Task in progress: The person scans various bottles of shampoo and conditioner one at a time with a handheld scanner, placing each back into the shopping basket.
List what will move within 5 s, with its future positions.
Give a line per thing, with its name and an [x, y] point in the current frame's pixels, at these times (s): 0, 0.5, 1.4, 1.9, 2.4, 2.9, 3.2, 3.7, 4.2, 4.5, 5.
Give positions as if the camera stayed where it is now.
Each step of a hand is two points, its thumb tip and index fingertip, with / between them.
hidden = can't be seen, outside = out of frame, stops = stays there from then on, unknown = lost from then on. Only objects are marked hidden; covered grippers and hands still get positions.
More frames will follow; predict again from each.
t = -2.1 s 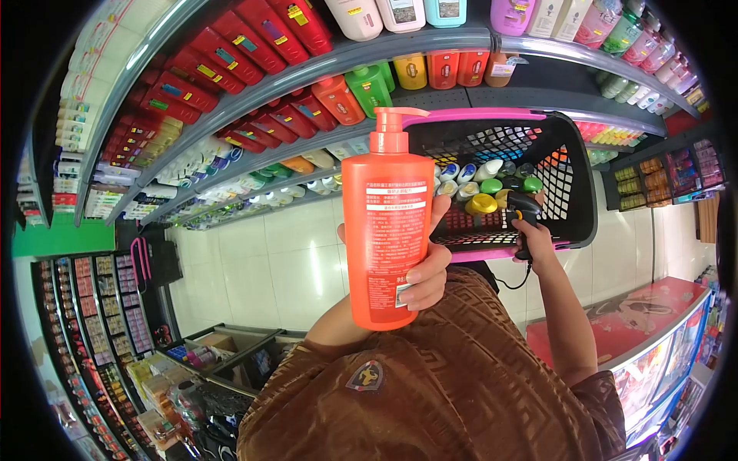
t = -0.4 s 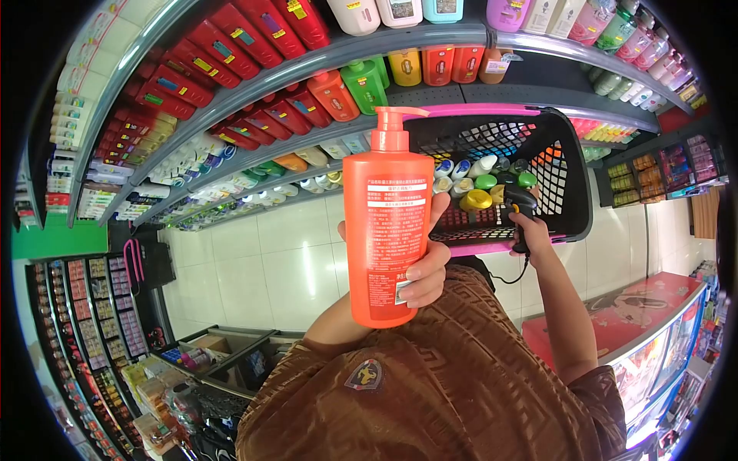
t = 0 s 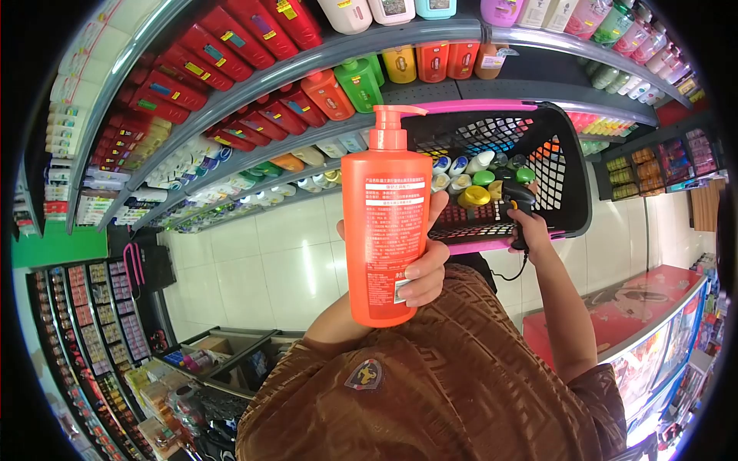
orange pump bottle: [386, 228] [397, 214] [410, 200] [403, 204] [403, 208] [394, 209] [398, 210] [386, 215] [385, 224] [398, 225] [449, 192]
black handheld barcode scanner: [519, 202] [517, 203] [518, 202] [519, 201] [518, 202] [530, 215] [479, 287] [470, 291] [464, 305] [503, 259] [528, 217]
left hand: [332, 223]/[448, 194] [354, 213]/[455, 179] [355, 192]/[472, 171] [356, 199]/[462, 171] [355, 199]/[463, 173] [350, 197]/[453, 170] [351, 196]/[454, 173] [336, 200]/[439, 167] [357, 209]/[440, 185] [355, 218]/[437, 182] [469, 209]/[446, 172]
right hand: [511, 211]/[514, 219] [510, 212]/[513, 217] [510, 211]/[512, 216] [510, 211]/[514, 216] [509, 211]/[512, 216] [517, 234]/[517, 224] [486, 305]/[489, 277] [480, 309]/[483, 281] [475, 320]/[479, 295] [482, 285]/[493, 260] [485, 263]/[508, 204]

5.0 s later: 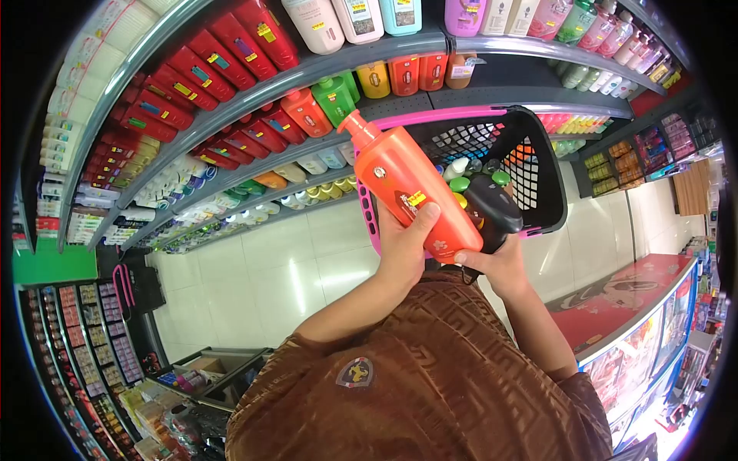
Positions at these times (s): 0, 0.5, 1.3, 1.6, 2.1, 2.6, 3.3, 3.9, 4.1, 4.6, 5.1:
orange pump bottle: [416, 194] [440, 213] [451, 221] [455, 213] [466, 215] [446, 100] [388, 94] [373, 94] [375, 93] [369, 94] [368, 94]
black handheld barcode scanner: [494, 211] [508, 209] [519, 215] [522, 208] [518, 203] [514, 190] [516, 206] stops
left hand: [434, 206]/[413, 176] [368, 155]/[385, 143] [419, 143]/[412, 160] [411, 117]/[420, 152] [431, 128]/[431, 145] [448, 112]/[439, 81] [388, 79]/[378, 61] [368, 74]/[358, 65] [375, 73]/[363, 62] [368, 75]/[359, 68] [374, 85]/[368, 67]
right hand: [455, 257]/[474, 201] [498, 249]/[489, 210] [509, 261]/[494, 206] [512, 259]/[496, 203] [525, 256]/[492, 199] [502, 199]/[500, 199] [503, 215]/[505, 215] stops

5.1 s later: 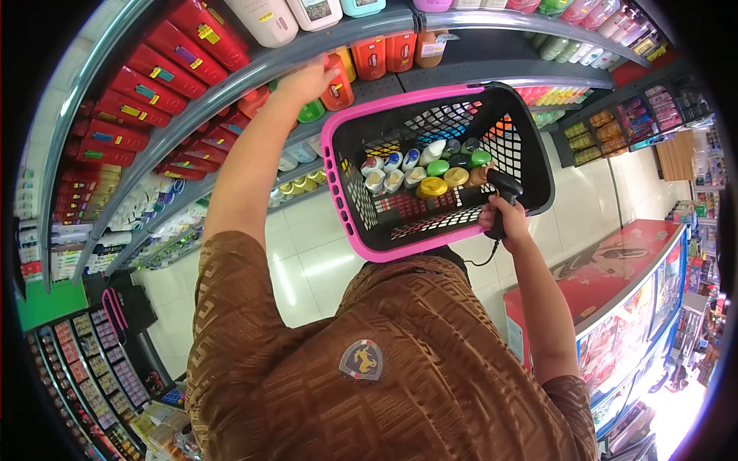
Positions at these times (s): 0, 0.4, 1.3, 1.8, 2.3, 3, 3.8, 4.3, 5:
yellow pump bottle: [432, 187] [432, 187] [438, 187] [446, 179] [467, 125] [443, 145] [470, 162] [522, 142] [485, 162]
black handheld barcode scanner: [503, 190] [500, 192] [537, 188] [523, 153] [526, 121] [535, 177] [557, 195] [591, 166] [571, 175]
left hand: [336, 73]/[329, 54] [394, 219]/[391, 203] [442, 195]/[434, 181] [438, 160]/[423, 161] [374, 81]/[392, 96] [403, 133]/[400, 106] [440, 144]/[439, 125] [514, 127]/[495, 106] [467, 154]/[442, 128]
right hand: [492, 197]/[490, 202] [490, 198]/[488, 203] [530, 199]/[529, 199] [525, 169]/[518, 166] [525, 148]/[498, 132] [495, 214]/[500, 173] [515, 240]/[529, 190] [564, 214]/[564, 165] [542, 232]/[537, 172]

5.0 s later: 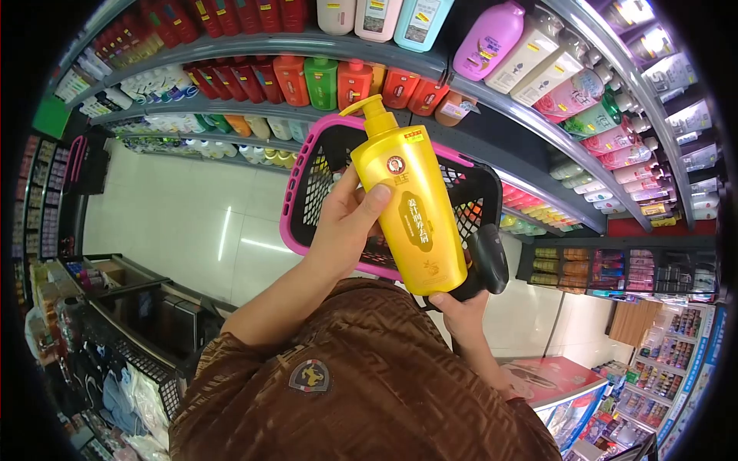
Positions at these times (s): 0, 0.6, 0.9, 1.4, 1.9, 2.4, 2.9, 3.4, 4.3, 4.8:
yellow pump bottle: [411, 207] [395, 206] [386, 217] [383, 233] [323, 214] [284, 200] [272, 192] [274, 196] [280, 204] [272, 204]
black handheld barcode scanner: [488, 262] [449, 308] [467, 324] [483, 292] [414, 244] stops
left hand: [385, 183]/[387, 159] [365, 190]/[395, 169] [345, 176]/[435, 194] [319, 215]/[436, 207] [255, 209]/[380, 186] [227, 188]/[345, 183] [219, 182]/[332, 175] [219, 184]/[335, 179] [227, 184]/[337, 192] [219, 189]/[327, 192]
right hand: [430, 293]/[459, 245] [395, 297]/[424, 268] [414, 301]/[424, 280] [433, 276]/[449, 249] [415, 262]/[428, 243] [419, 262]/[428, 244] [417, 259]/[428, 245] stops

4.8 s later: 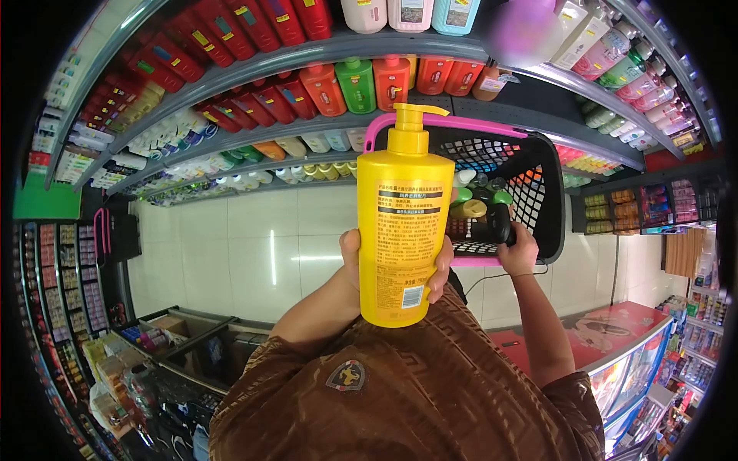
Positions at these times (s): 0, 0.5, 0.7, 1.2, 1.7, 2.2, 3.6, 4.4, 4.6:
yellow pump bottle: [402, 230] [395, 237] [398, 239] [407, 237] [407, 234] [410, 238] [497, 223] [503, 204] [499, 203]
black handheld barcode scanner: [500, 225] [500, 225] [500, 225] [501, 225] [501, 225] [500, 225] [494, 226] [524, 226] [557, 271]
left hand: [334, 229]/[452, 203] [331, 235]/[447, 207] [331, 236]/[447, 207] [342, 233]/[453, 211] [345, 227]/[450, 212] [348, 233]/[453, 211] [455, 212]/[522, 191] [468, 170]/[525, 174] [466, 167]/[522, 173]
right hand: [501, 238]/[510, 224] [502, 238]/[511, 225] [502, 238]/[511, 224] [503, 241]/[511, 224] [504, 240]/[510, 223] [504, 241]/[511, 224] [501, 243]/[507, 227] [521, 245]/[525, 228] [550, 284]/[554, 257]

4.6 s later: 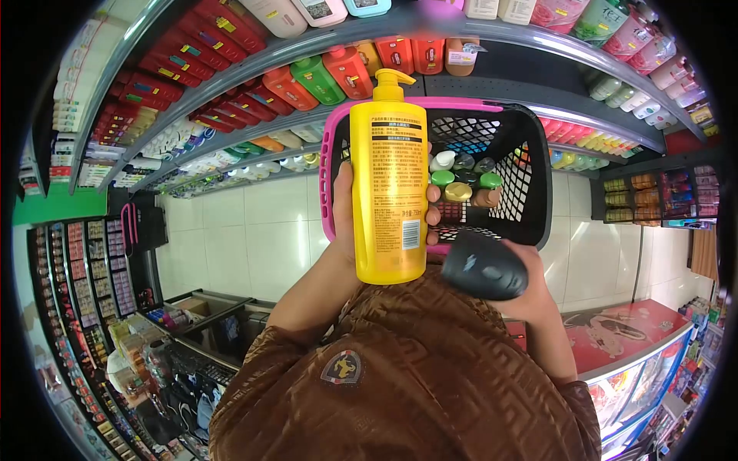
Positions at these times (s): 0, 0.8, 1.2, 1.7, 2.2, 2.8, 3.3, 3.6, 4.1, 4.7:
yellow pump bottle: [390, 188] [382, 199] [402, 190] [437, 175] [427, 191] [425, 188] [441, 197] [455, 203] [454, 231] [425, 88]
black handheld barcode scanner: [484, 267] [468, 278] [501, 238] [518, 197] [512, 201] [507, 194] [516, 207] [528, 217] [517, 225] [503, 213]
left hand: [338, 155]/[429, 150] [322, 172]/[423, 160] [352, 168]/[431, 158] [389, 174]/[417, 150] [343, 160]/[385, 142] [346, 154]/[386, 144] [361, 155]/[401, 147] [377, 146]/[412, 139] [405, 187]/[421, 162] [410, 110]/[425, 73]
right hand: [475, 283]/[480, 249] [464, 294]/[464, 264] [474, 270]/[481, 239] [478, 249]/[497, 197] [491, 253]/[484, 200] [490, 247]/[479, 196] [497, 262]/[491, 209] [506, 268]/[502, 221] [501, 275]/[502, 233] [490, 224]/[489, 223]

